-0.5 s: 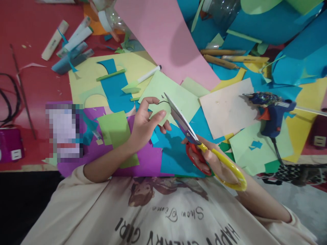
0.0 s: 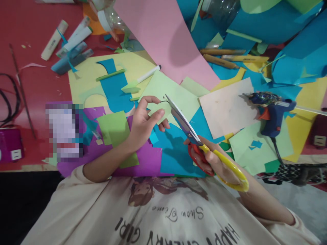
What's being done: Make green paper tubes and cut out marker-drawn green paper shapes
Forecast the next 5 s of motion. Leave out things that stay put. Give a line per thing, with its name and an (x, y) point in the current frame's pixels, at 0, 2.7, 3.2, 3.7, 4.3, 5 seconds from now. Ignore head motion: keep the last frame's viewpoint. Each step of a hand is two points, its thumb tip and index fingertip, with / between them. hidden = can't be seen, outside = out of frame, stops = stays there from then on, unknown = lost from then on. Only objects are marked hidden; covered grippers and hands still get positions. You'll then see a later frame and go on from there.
scissors with red and yellow handles: hidden (203, 145) (203, 144) (203, 144) (209, 97) (195, 92)
small rounded light green paper cutout: (160, 111) (160, 109) (160, 108) (161, 106) (158, 102) (167, 109)
left hand: (165, 109)/(157, 105) (167, 114)/(166, 124) (165, 112)/(165, 123) (166, 111)/(163, 122) (164, 106)/(155, 107) (170, 114)/(159, 104)

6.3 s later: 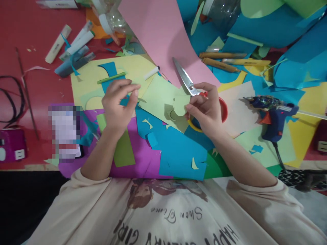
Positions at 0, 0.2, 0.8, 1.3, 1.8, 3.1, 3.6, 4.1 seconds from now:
small rounded light green paper cutout: (180, 104) (179, 110) (174, 122) (173, 125) (171, 127) (168, 123) stops
small rounded light green paper cutout: (140, 89) (152, 109) (167, 112) (171, 109) (171, 110) (167, 104) stops
dark blue hot glue gun: (277, 115) (277, 115) (277, 115) (277, 115) (277, 115) (277, 115) (289, 112) (294, 126)
left hand: (138, 91)/(142, 89) (154, 103)/(155, 94) (169, 119)/(171, 106) (171, 121)/(176, 113) (170, 119)/(179, 118) (165, 119)/(174, 106) stops
right hand: (185, 106)/(192, 92) (184, 108)/(189, 98) (175, 115)/(182, 108) (173, 118)/(179, 106) (171, 120)/(175, 109) (261, 129)/(275, 121) (261, 122)/(287, 123) (279, 124)/(269, 131)

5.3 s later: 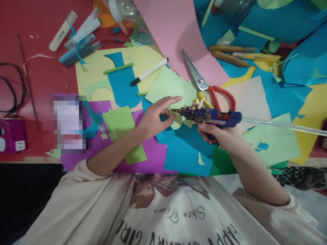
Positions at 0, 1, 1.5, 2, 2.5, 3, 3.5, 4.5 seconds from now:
small rounded light green paper cutout: (176, 122) (176, 121) (176, 120) (176, 120) (175, 118) (189, 100) (179, 112) (181, 112)
small rounded light green paper cutout: (177, 97) (177, 96) (177, 92) (176, 92) (171, 90) (161, 82) (172, 90) (176, 92)
dark blue hot glue gun: (215, 118) (223, 118) (253, 110) (285, 102) stops
left hand: (174, 115)/(185, 100) (174, 115)/(185, 100) (176, 115)/(184, 98) (174, 114)/(184, 96) (176, 112)/(176, 88) (171, 104)/(166, 81) (172, 111)/(183, 89) (171, 112)/(186, 89)
right hand: (194, 125)/(204, 136) (203, 124)/(213, 137) unknown

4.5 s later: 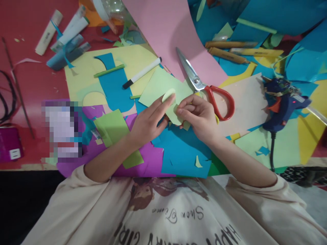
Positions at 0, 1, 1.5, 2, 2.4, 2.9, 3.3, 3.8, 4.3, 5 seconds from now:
small rounded light green paper cutout: (169, 96) (171, 97) (170, 97) (169, 96) (169, 96) (167, 94) (167, 95) (164, 93) (171, 112) (171, 114)
left hand: (166, 115)/(179, 94) (167, 116)/(181, 95) (166, 116)/(180, 94) (166, 116)/(179, 94) (166, 115)/(179, 95) (166, 114)/(177, 93) (167, 114)/(178, 94) (170, 123)/(173, 93) (170, 109)/(170, 112) (169, 112)/(169, 115)
right hand: (175, 110)/(180, 112) (175, 109)/(181, 109) (174, 109)/(180, 111) (175, 109)/(180, 110) (174, 109)/(179, 111) (174, 110)/(179, 112) (175, 110)/(179, 111) (175, 109)/(182, 107) (176, 113)/(181, 107) (176, 118)/(177, 109)

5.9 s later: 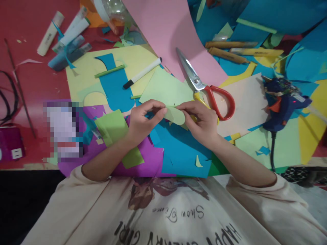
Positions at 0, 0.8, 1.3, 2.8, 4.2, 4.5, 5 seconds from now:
small rounded light green paper cutout: (177, 117) (169, 113) (170, 117) (170, 119) (171, 118) (170, 118) (176, 114)
small rounded light green paper cutout: (170, 113) (168, 107) (169, 113) (169, 115) (170, 114) (169, 113) (175, 111)
left hand: (166, 109)/(165, 113) (163, 105)/(162, 107) (167, 112)/(165, 117) (175, 121)/(172, 122) (170, 115)/(166, 122) (167, 112)/(164, 120) (149, 101)/(142, 79)
right hand: (181, 111)/(174, 113) (175, 115)/(175, 106) (171, 119)/(172, 110) (171, 120)/(171, 123) (174, 117)/(174, 122) (176, 113)/(177, 117) (184, 106)/(184, 111)

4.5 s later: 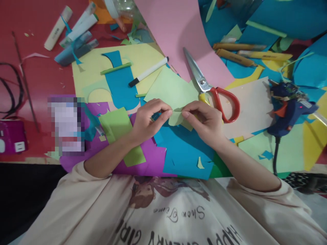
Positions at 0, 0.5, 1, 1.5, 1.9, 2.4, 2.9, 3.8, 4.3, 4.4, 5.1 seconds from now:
small rounded light green paper cutout: (176, 118) (182, 114) (176, 121) (176, 118) (152, 97) (125, 73) (129, 73) stops
small rounded light green paper cutout: (175, 112) (182, 110) (176, 116) (176, 114) (152, 93) (125, 70) (129, 71) stops
notched light green paper sheet: (171, 91) (171, 91) (171, 91) (171, 91) (171, 91) (171, 91) (174, 92) (177, 115) (179, 89) (177, 99) (170, 127)
left hand: (173, 111)/(168, 120) (156, 99)/(150, 77) (180, 118)/(172, 122) (175, 115)/(173, 117) (148, 90)/(151, 96) (121, 75)/(122, 74) (158, 96)/(162, 90) (161, 90)/(160, 81) (148, 83)/(151, 85) (147, 86)/(152, 88) (155, 112)/(167, 102)
right hand: (181, 113)/(182, 117) (190, 106)/(189, 111) (179, 115)/(178, 121) (181, 112)/(180, 118) (171, 119)/(173, 106) (173, 118)/(173, 106) (188, 107)/(178, 105) (182, 115)/(180, 104) (213, 113)/(203, 110) (209, 119)/(204, 112) (190, 120)/(182, 101)

